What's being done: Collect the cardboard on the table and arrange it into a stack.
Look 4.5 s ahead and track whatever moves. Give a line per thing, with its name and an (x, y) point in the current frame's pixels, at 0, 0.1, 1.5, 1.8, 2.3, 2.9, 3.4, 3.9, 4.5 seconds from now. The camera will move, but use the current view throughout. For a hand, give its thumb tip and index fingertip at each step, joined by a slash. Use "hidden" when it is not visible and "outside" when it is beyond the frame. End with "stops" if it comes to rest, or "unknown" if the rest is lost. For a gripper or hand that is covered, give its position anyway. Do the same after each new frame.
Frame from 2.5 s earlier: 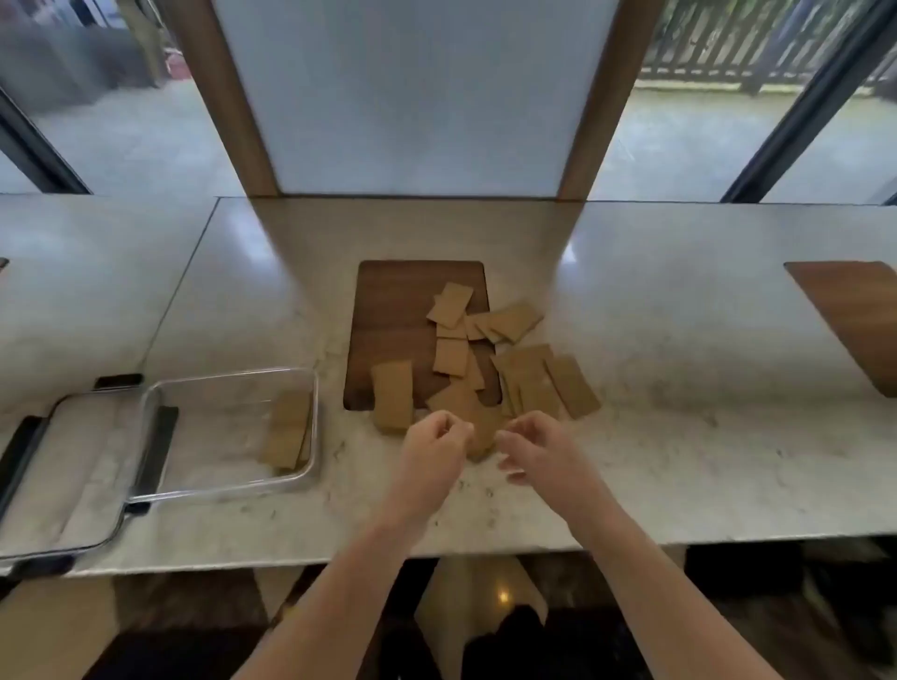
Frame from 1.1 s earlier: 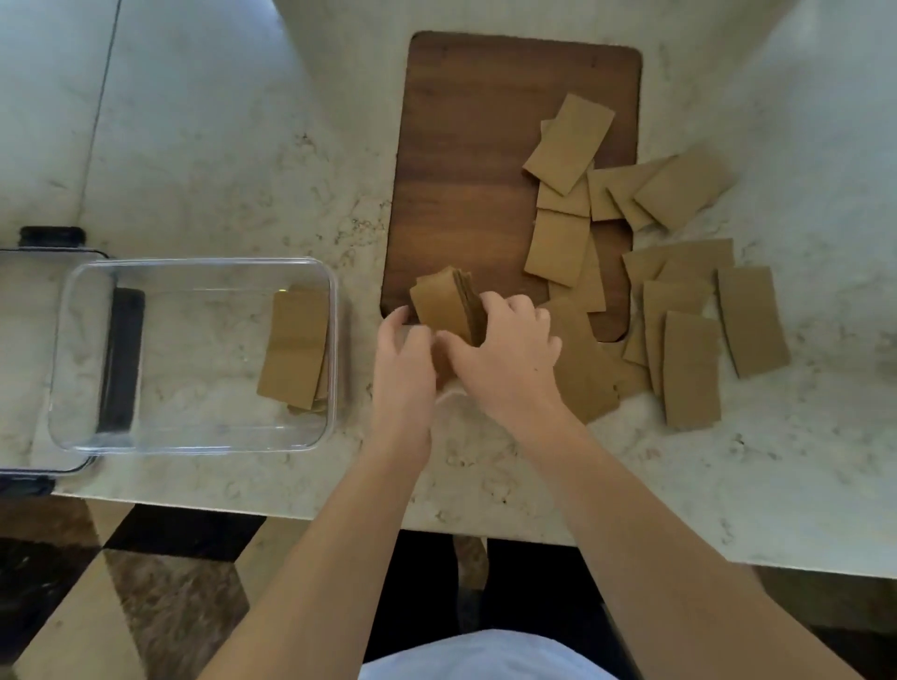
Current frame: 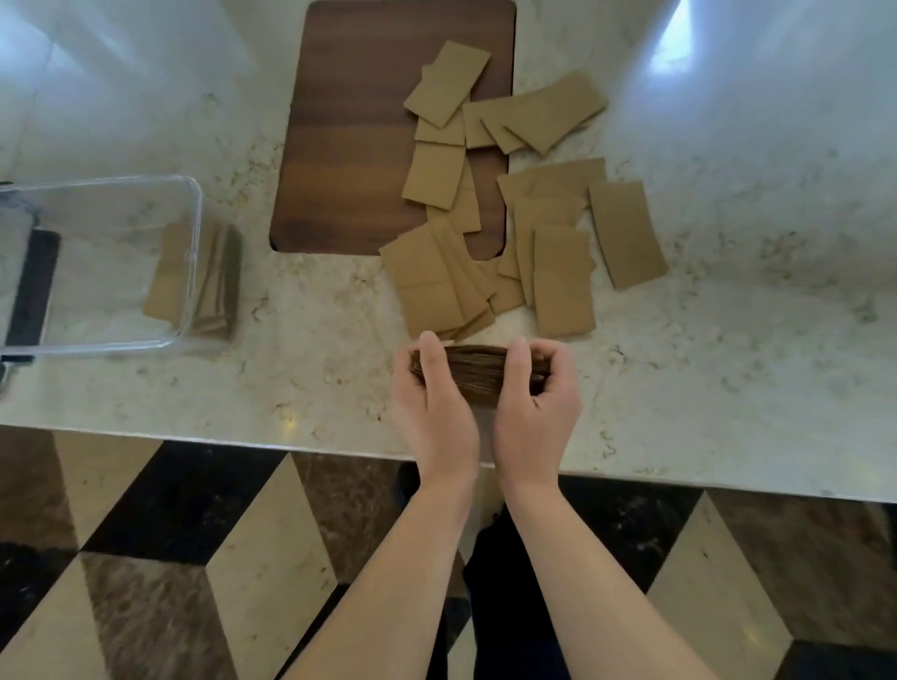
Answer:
thick stack of cardboard sleeves: (479, 373) (479, 369) (434, 358) (422, 363) (429, 358) (418, 363) (433, 356) (456, 371) (465, 369)
fanned bunch of cardboard sleeves: (435, 278) (435, 278) (435, 278) (435, 278) (425, 269) (401, 326) hidden hidden hidden
overlapping bunch of cardboard sleeves: (558, 266) (558, 266) (558, 266) (558, 266) (558, 266) (558, 266) (558, 266) (558, 266) (551, 244)
left hand: (423, 336)/(453, 348) (425, 332)/(454, 337) (386, 315)/(389, 327) (367, 332)/(380, 332) (370, 332)/(391, 337) (369, 334)/(348, 292) (385, 324)/(395, 326) (413, 334)/(420, 339) (413, 338)/(435, 346)
right hand: (521, 341)/(511, 349) (519, 334)/(518, 329) (487, 322)/(464, 329) (474, 333)/(449, 328) (410, 275)/(478, 251) (426, 326)/(402, 314) (453, 339)/(454, 321) (492, 329)/(482, 341) (510, 268)/(594, 242)

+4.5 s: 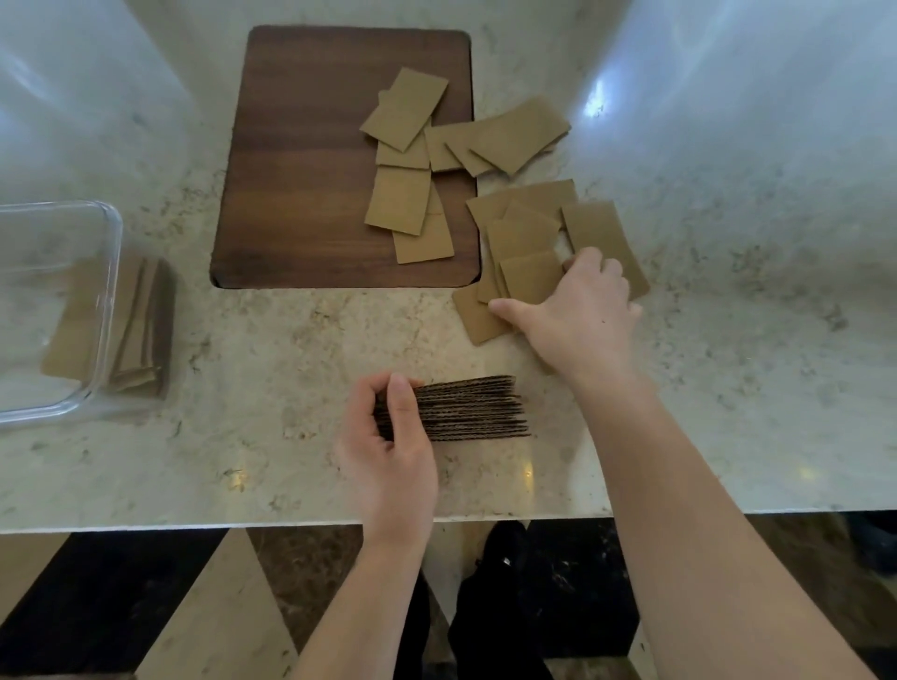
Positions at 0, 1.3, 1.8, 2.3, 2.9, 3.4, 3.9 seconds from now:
overlapping bunch of cardboard sleeves: (530, 266) (423, 369) (463, 370) hidden hidden hidden hidden
left hand: (391, 378)/(415, 386) (394, 377)/(351, 329) (406, 371)/(417, 372) (410, 370)/(419, 373) (398, 395)/(402, 369) (406, 365)/(416, 376) (406, 359)/(411, 365)
right hand: (490, 294)/(572, 263) (461, 362)/(448, 365) (556, 356)/(524, 336) (493, 393)/(484, 359) (493, 362)/(490, 335) (494, 357)/(492, 375) (473, 326)/(497, 278)

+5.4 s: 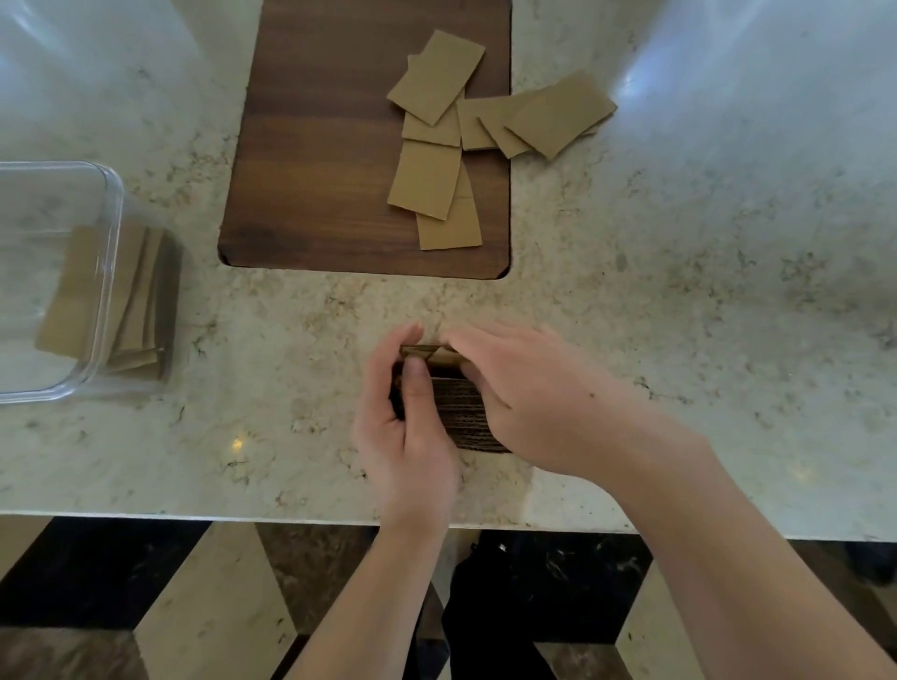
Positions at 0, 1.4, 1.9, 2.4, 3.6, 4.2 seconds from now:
thick stack of cardboard sleeves: (458, 409) (472, 366) (468, 320) (458, 285) (469, 292) (473, 291)
small bunch of cardboard sleeves: (432, 191) (432, 191) (432, 191) (432, 191) (438, 148) (459, 227)
left hand: (406, 360)/(416, 321) (428, 323)/(439, 323) (416, 268)/(421, 277) (402, 241)/(423, 245) (409, 239)/(425, 243) (398, 245)/(414, 223)
right hand: (466, 366)/(448, 371) (510, 339)/(541, 300) (516, 260)/(501, 277) (512, 233)/(492, 251) (468, 201)/(464, 154) (511, 230)/(481, 204)

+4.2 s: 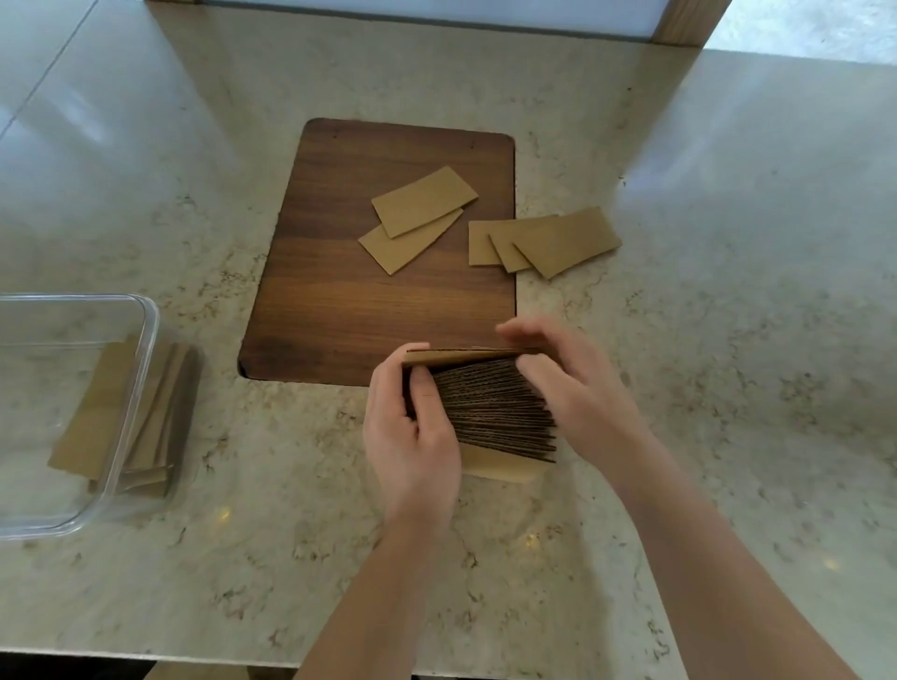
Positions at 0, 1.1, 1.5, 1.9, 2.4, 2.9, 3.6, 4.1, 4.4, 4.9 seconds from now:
thick stack of cardboard sleeves: (482, 414) (484, 404) (487, 407) (486, 406) (477, 420) (486, 406) (469, 397) (441, 395) (438, 394) (444, 389)
spread bunch of cardboard sleeves: (545, 243) (545, 243) (545, 243) (508, 257) hidden hidden hidden hidden hidden hidden
pair of cardboard sleeves: (418, 216) (418, 216) (418, 216) (418, 216) (418, 216) (418, 216) (418, 216) (418, 216) (418, 216) (398, 231)
left hand: (411, 369)/(426, 345) (446, 356)/(448, 364) (445, 352)/(453, 364) (445, 350)/(449, 361) (438, 357)/(429, 328) (432, 358)/(449, 352) (403, 398)/(401, 350) (383, 349)/(400, 347) (392, 346)/(403, 351) (397, 341)/(407, 348)
right hand: (519, 359)/(490, 331) (529, 365)/(504, 368) (565, 263)/(561, 184) (511, 279)/(515, 239) (462, 341)/(423, 339) (523, 407)/(531, 341) (516, 379)/(519, 328) (484, 359)/(471, 346) (479, 350)/(457, 351) (434, 226)/(378, 188)

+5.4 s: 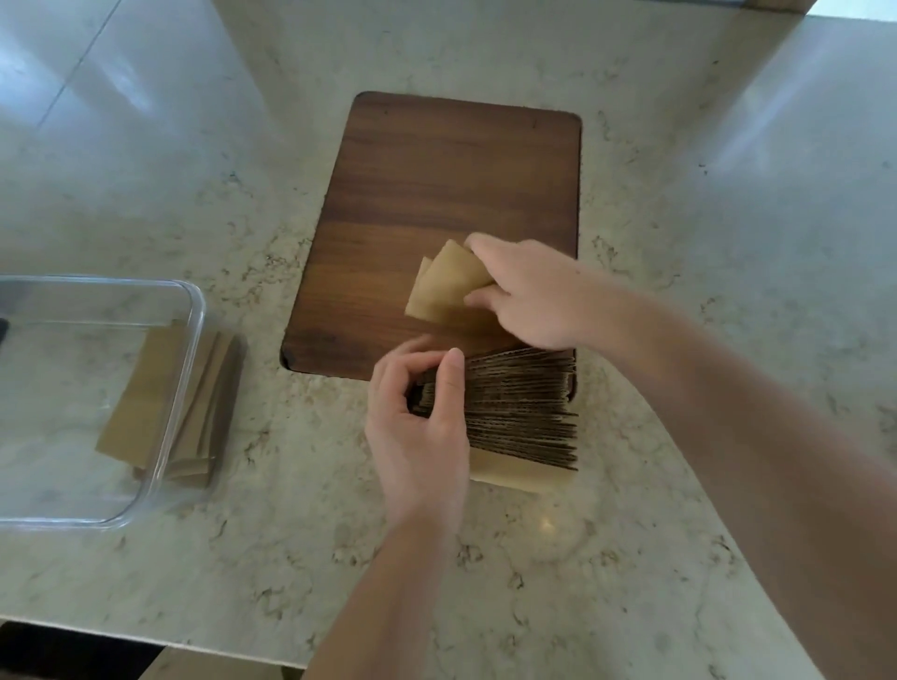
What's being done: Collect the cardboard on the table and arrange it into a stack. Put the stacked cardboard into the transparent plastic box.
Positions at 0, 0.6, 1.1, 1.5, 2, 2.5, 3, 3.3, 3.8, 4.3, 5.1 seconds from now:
thick stack of cardboard sleeves: (500, 414) (503, 411) (505, 418) (486, 407) (541, 427) (526, 443) (521, 411) (497, 423) (510, 425) (400, 608) outside
left hand: (450, 351)/(457, 358) (463, 351)/(460, 347) (433, 358)/(464, 355) (412, 380)/(440, 343) (485, 408)/(495, 359) (467, 411)/(473, 371) (439, 376)/(474, 367) (430, 388)/(470, 384) (528, 420)/(505, 357) (369, 579)/(332, 487) outside
right hand: (466, 291)/(474, 276) (548, 370)/(524, 335) (529, 438)/(551, 349) (548, 375)/(538, 342) (593, 405)/(580, 366) (585, 431)/(581, 364) (501, 450)/(547, 347) (504, 470)/(514, 390) (503, 497)/(513, 391) (373, 670)/(401, 424) outside

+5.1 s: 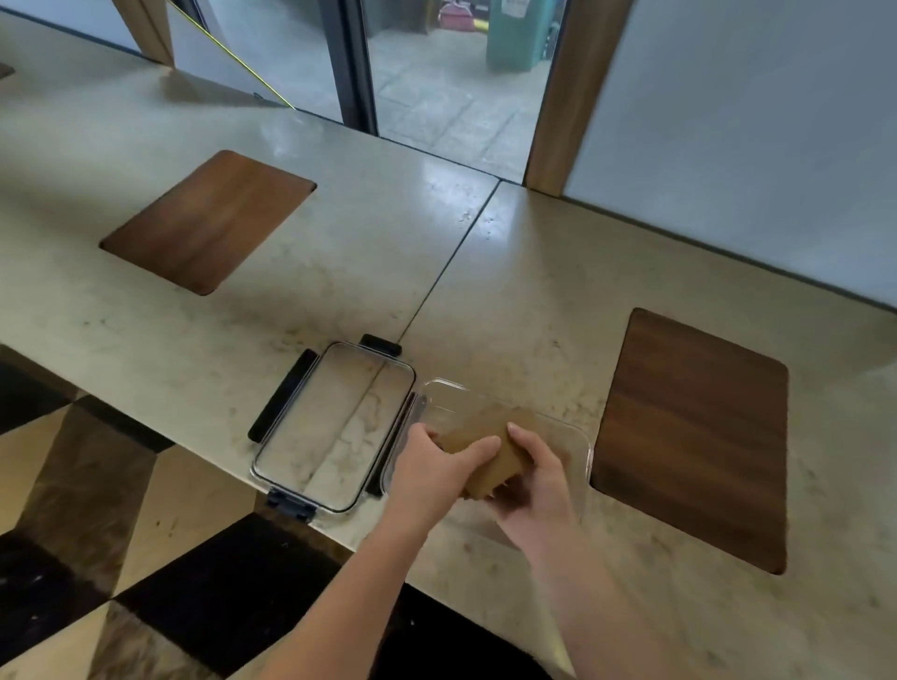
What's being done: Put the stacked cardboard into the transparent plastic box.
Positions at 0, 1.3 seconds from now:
thick stack of cardboard sleeves: (484, 457) (442, 427)
left hand: (499, 437)/(446, 434) (429, 430)/(414, 411)
right hand: (495, 432)/(486, 436) (419, 421)/(444, 427)

